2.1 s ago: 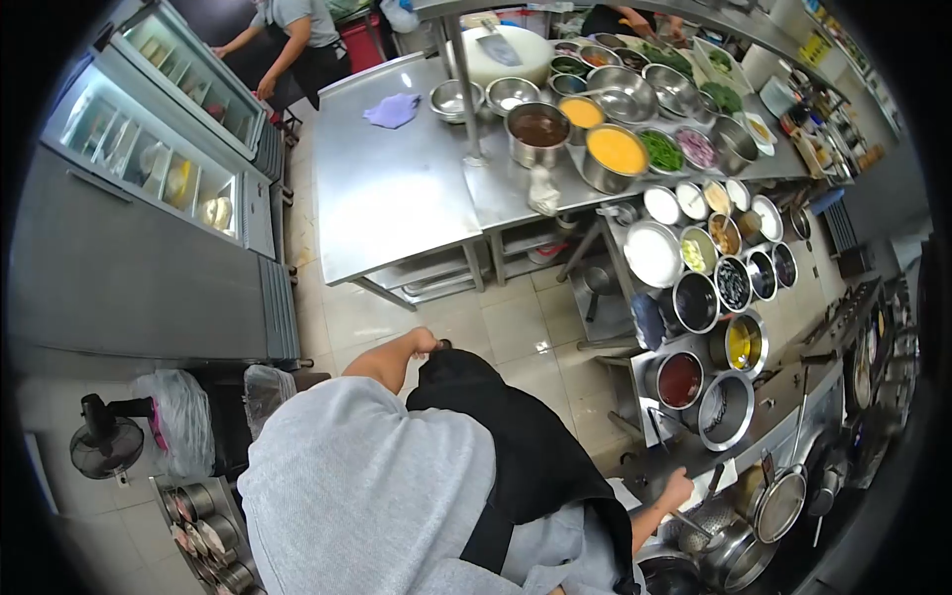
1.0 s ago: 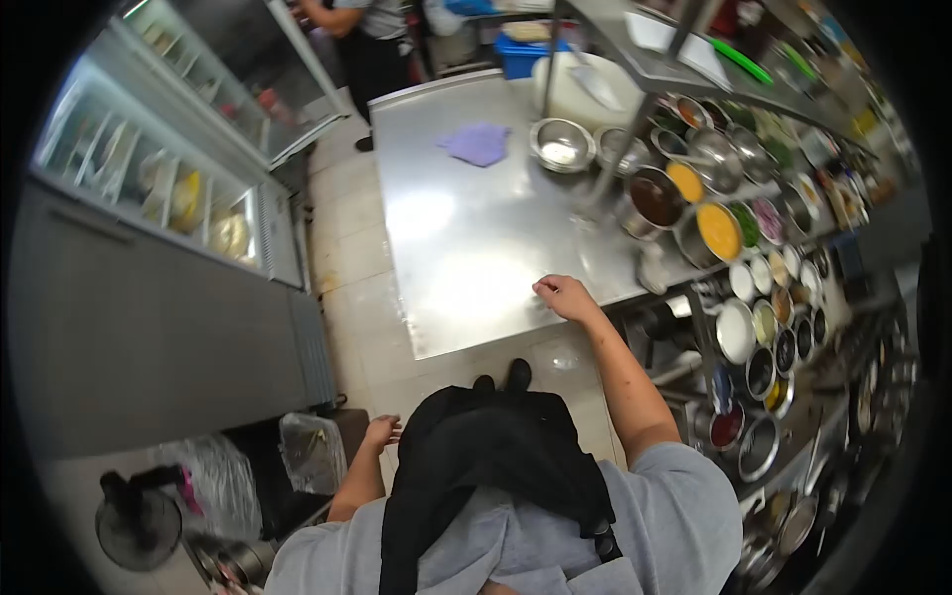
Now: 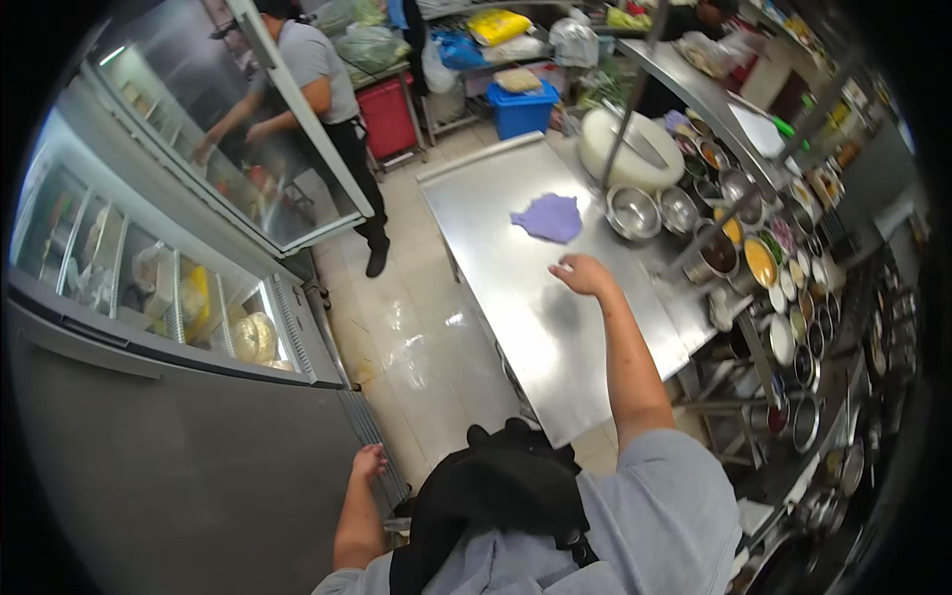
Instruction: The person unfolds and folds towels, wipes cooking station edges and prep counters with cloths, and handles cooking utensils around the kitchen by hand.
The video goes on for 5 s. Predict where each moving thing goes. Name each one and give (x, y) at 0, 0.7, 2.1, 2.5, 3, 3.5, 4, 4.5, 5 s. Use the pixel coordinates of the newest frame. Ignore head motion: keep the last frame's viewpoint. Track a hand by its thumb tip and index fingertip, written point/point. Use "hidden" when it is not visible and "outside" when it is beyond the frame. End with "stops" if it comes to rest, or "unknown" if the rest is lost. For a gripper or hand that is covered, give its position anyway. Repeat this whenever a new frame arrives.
small purple cloth: (549, 219) (550, 221) (570, 200) (581, 214) (581, 214) (581, 214) (581, 214) hidden hidden
left hand: (381, 445)/(385, 447) (371, 318)/(371, 324) (344, 277)/(344, 287) (317, 322)/(315, 334) (306, 306)/(310, 317) (302, 272)/(306, 279) (309, 246)/(310, 258) (306, 254)/(309, 265) (305, 217)/(305, 230)
right hand: (551, 267)/(562, 262) (544, 194)/(564, 185) (514, 194)/(549, 179) (420, 182)/(439, 173) (364, 186)/(373, 188) (394, 155)/(393, 162) (377, 133)/(374, 141) (381, 134)/(378, 143) (430, 158)/(432, 163)

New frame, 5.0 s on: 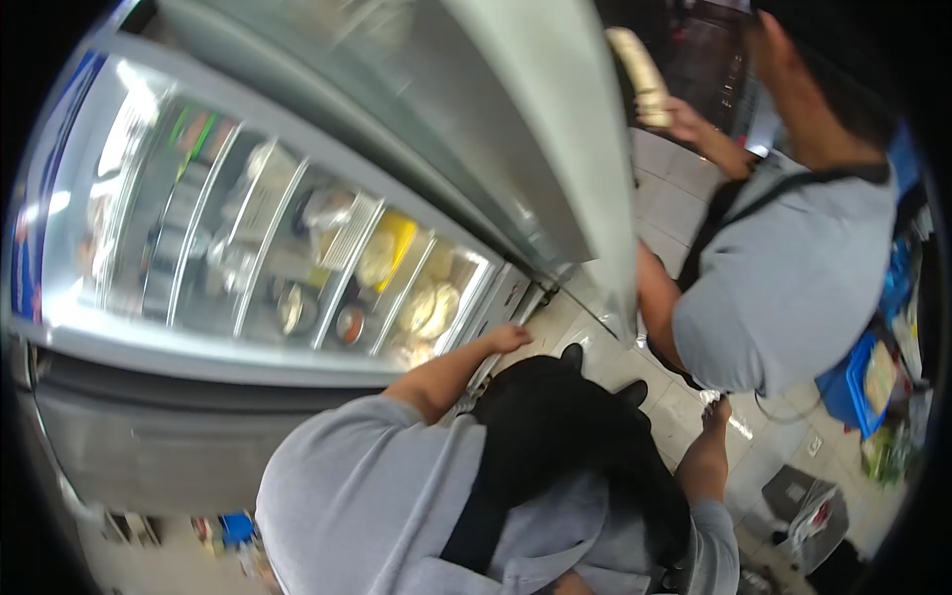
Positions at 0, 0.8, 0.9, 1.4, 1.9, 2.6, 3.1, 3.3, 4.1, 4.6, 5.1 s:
left hand: (532, 339)/(525, 341) (598, 322)/(566, 298) (596, 323)/(566, 298) (588, 318)/(587, 313) (597, 316)/(600, 314) (608, 359)/(605, 350) (695, 393)/(683, 386) (825, 359)/(814, 353) unknown
right hand: (723, 390)/(716, 397) (592, 194)/(606, 187) (585, 189)/(601, 178) (662, 386)/(659, 396) (747, 405)/(756, 397) (904, 185)/(909, 196) unknown

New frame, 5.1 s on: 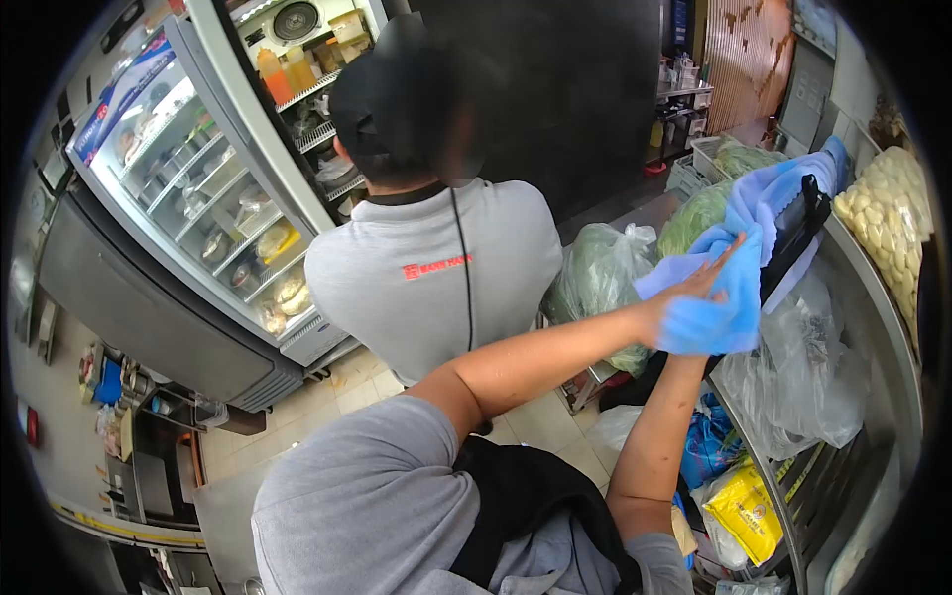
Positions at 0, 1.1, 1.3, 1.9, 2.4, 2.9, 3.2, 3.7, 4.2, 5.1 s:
long blue towel: (732, 265) (724, 280) (720, 304) (745, 267) (745, 267) (745, 267) (745, 267) (745, 267) (745, 267) hidden
left hand: (726, 295)/(734, 251) (658, 288)/(664, 241) (544, 356)/(548, 353) (517, 365)/(507, 372) (506, 316)/(496, 325) (465, 257)/(460, 262) (499, 210)/(494, 215) (535, 189)/(532, 192) (536, 168)/(533, 173) (692, 121)/(690, 125)
right hand: (738, 287)/(731, 251) (685, 324)/(701, 303) (689, 384)/(672, 366) (531, 348)/(519, 343) (527, 287)/(522, 270) (510, 182)/(513, 181) (512, 168)/(524, 172) (557, 187)/(566, 200) (633, 124)/(637, 130) (702, 115)/(702, 122)

